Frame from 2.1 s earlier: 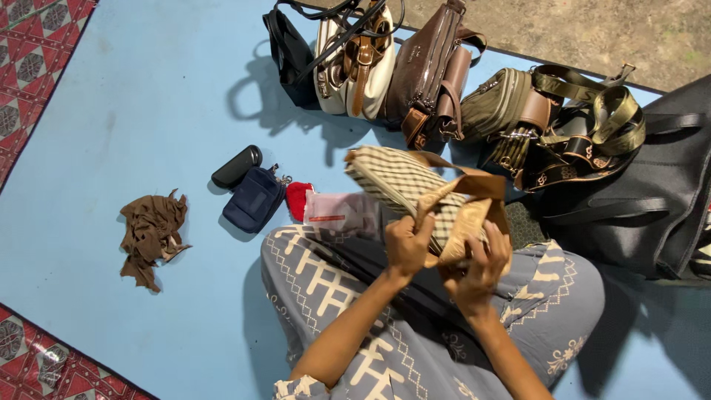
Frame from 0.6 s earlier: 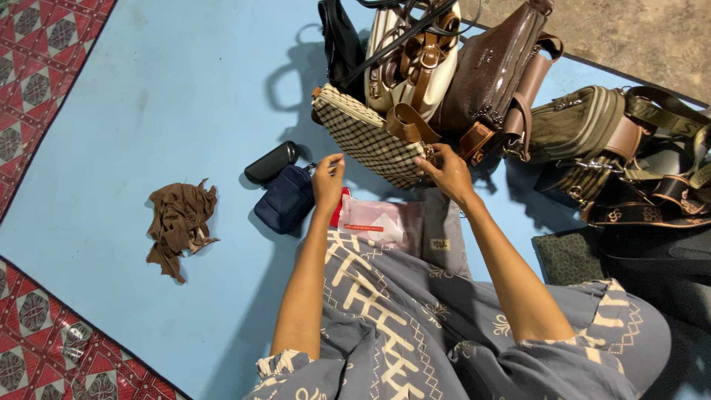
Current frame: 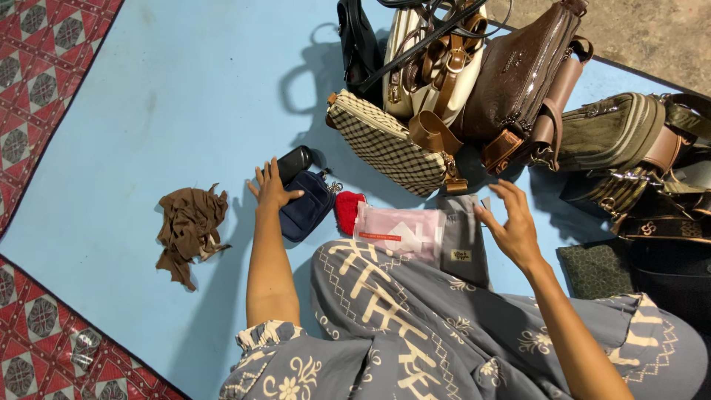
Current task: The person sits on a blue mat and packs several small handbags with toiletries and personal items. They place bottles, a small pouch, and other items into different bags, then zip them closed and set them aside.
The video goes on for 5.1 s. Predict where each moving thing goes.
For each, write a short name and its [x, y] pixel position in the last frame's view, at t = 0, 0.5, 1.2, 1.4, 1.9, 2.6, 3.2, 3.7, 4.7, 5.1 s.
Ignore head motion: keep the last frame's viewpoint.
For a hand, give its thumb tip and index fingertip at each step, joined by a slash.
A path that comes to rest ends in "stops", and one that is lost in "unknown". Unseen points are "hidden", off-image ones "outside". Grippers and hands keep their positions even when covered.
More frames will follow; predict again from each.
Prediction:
black glasses case: [289, 166] [292, 188] [293, 208] [292, 209] [250, 217] [237, 219] [433, 244] [429, 235] [418, 237] [418, 237]
navy blue zip pouch: [306, 207] [317, 216] [325, 228] [325, 227] [295, 219] [284, 218] [480, 274] [473, 261] stops
grey drawstring pouch: [462, 239] [462, 239] [463, 240] [508, 242] [531, 239] stops
pink plastic zip packet: [399, 231] [399, 231] [399, 231] [399, 231] [408, 232] [414, 243] [508, 230] [507, 242] [513, 250] [513, 250]
red knitted pouch: [348, 211] [348, 211] [348, 211] [348, 211] [348, 211] [372, 214] [512, 206] stops
red lip gloss tube: hidden hidden hidden hidden [321, 222] [321, 222] [321, 222] [321, 222] [375, 215] [481, 255]
left hand: [303, 196]/[272, 157] [304, 203]/[274, 185] [306, 226]/[294, 210] [306, 227]/[295, 209] [275, 228]/[265, 217] [269, 231]/[268, 214] [441, 259]/[438, 246] [418, 221]/[401, 224] [375, 215]/[370, 197] [475, 253]/[459, 227]
right hand: [475, 210]/[492, 185] [475, 230]/[482, 216] [450, 238]/[474, 228] [502, 227]/[536, 221] [382, 238]/[376, 206] [388, 226]/[388, 212] [517, 228]/[528, 213] [482, 270]/[501, 251] stops

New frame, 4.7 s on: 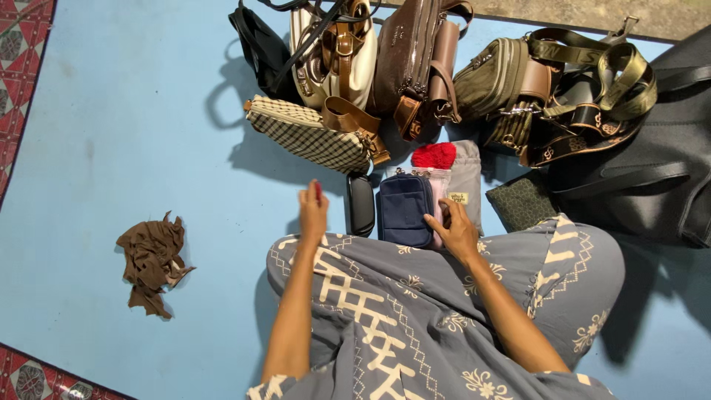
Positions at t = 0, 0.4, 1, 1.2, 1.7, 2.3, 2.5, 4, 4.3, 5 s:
red lip gloss tube: [318, 192] [414, 203] [415, 209] [432, 199] [448, 207] [442, 204] [444, 210] stops
left hand: [326, 196]/[318, 181] [420, 207]/[402, 188] [416, 218]/[405, 198] [429, 207]/[419, 190] [437, 233]/[441, 217] [435, 243]/[438, 225] [436, 244]/[438, 225] [437, 246]/[439, 227] [431, 240]/[437, 225] [372, 210]/[342, 189]
right hand: [426, 219]/[442, 201] [430, 216]/[441, 202] [428, 223]/[429, 203] [436, 217]/[438, 204] [445, 216]/[446, 209] [443, 221]/[441, 210] [458, 212]/[457, 199] [654, 197]/[709, 173] [647, 195]/[691, 179] [359, 137]/[338, 124]

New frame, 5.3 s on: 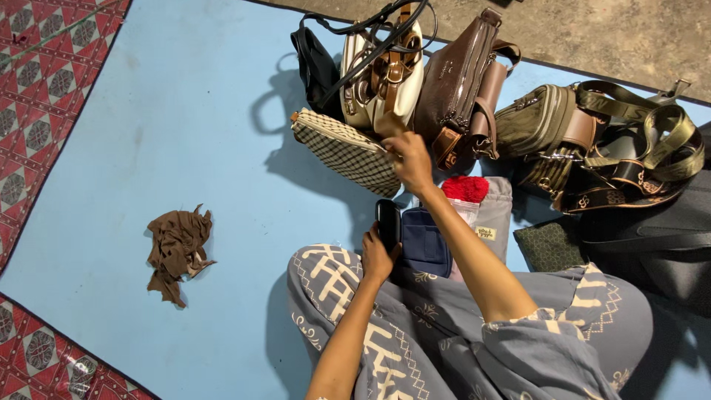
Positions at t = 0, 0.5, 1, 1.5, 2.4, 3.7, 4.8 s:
beige checkered handbag: [347, 152] [345, 154] [337, 160] [368, 202] [392, 208] [392, 215] [389, 225]
left hand: [401, 245]/[373, 221] [398, 243]/[373, 221] [373, 219]/[372, 219] [358, 223]/[363, 212] [425, 270]/[432, 283] [420, 290]/[419, 288] [358, 229]/[365, 185]
right hand: [389, 153]/[386, 141] [413, 167]/[414, 161] [350, 178]/[352, 164] [405, 270]/[417, 240] [436, 261]/[434, 262] [406, 150]/[420, 134] [416, 220]/[412, 206]

